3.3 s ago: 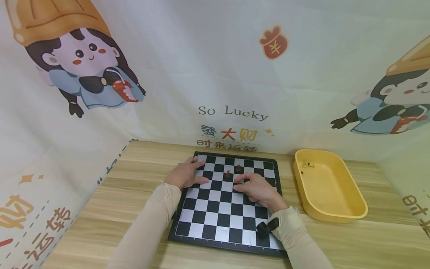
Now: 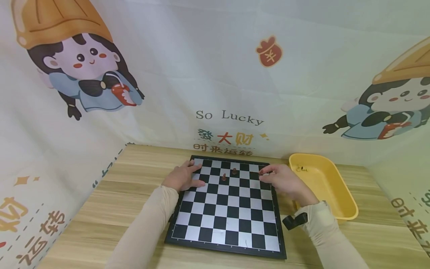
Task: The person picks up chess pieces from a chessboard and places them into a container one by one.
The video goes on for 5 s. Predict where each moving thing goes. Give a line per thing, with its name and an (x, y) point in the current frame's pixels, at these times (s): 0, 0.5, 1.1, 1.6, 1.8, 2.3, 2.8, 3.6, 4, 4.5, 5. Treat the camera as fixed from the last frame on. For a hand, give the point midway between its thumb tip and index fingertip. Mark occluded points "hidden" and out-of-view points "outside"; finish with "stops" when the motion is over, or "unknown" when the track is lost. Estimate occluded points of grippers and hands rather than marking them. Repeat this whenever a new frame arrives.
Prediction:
small brown chess piece: (261, 175) (275, 169) (293, 167) (304, 164) (306, 164) (307, 164) (303, 168) (300, 171) (299, 171) (297, 174) (297, 174)
right hand: (251, 173) (265, 168) (280, 166) (291, 163) (293, 162) (293, 162) (291, 166) (289, 168) (289, 169) (289, 168) (287, 159)

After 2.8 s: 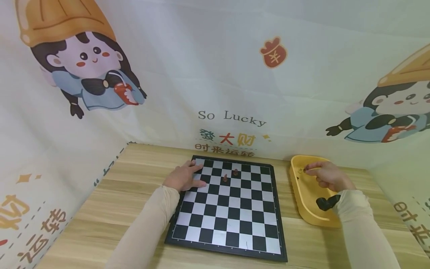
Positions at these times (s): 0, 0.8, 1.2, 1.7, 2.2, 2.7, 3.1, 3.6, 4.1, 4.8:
small brown chess piece: (306, 170) (302, 173) (301, 173) (299, 176) stops
right hand: (293, 168) (291, 170) (291, 171) (291, 170) (289, 161) (277, 155) (262, 158) (247, 160) (234, 163) (229, 164)

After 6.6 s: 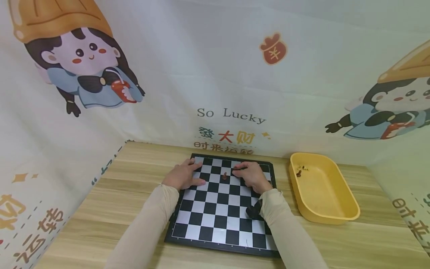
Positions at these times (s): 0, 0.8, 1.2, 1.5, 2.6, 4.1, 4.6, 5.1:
small brown chess piece: (235, 170) (237, 167) (241, 167) (246, 164) (264, 173) (304, 160) (307, 161) (305, 167)
right hand: (226, 168) (229, 166) (232, 165) (238, 164) (256, 172) (292, 158) (294, 158) (293, 164)

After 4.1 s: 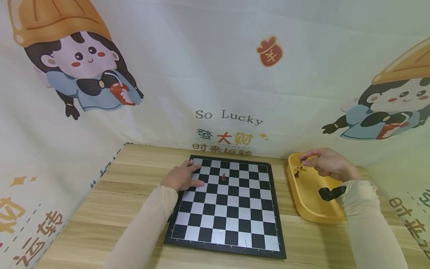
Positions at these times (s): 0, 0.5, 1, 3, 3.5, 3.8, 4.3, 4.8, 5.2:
small brown chess piece: (302, 161) (305, 162) (303, 167) (295, 171) stops
right hand: (290, 159) (292, 159) (291, 165) (283, 155) (269, 156) (263, 157) (246, 159) (231, 164) (222, 168)

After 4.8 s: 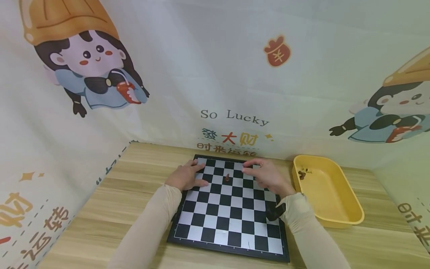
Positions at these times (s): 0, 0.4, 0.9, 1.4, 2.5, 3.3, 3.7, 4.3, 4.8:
small brown chess piece: (227, 178) (227, 178) (227, 178) (228, 178) (228, 178) (229, 177) (229, 177) (238, 176) (245, 175)
right hand: (235, 165) (226, 168) (221, 171) (221, 175) (221, 176) (222, 176) (222, 176) (231, 176) (237, 175)

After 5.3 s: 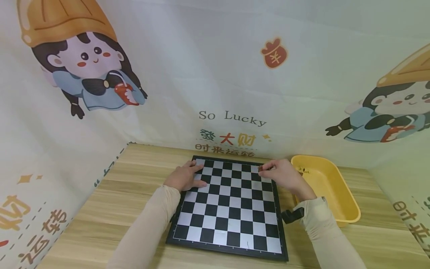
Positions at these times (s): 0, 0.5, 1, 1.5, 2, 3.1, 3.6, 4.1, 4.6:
small brown chess piece: (260, 170) (275, 163) (288, 164) (301, 163) (306, 163) (305, 171) (305, 171) (304, 173) (303, 175)
right hand: (251, 170) (265, 164) (278, 165) (289, 164) (292, 163) (292, 170) (292, 172) (292, 173) (294, 170)

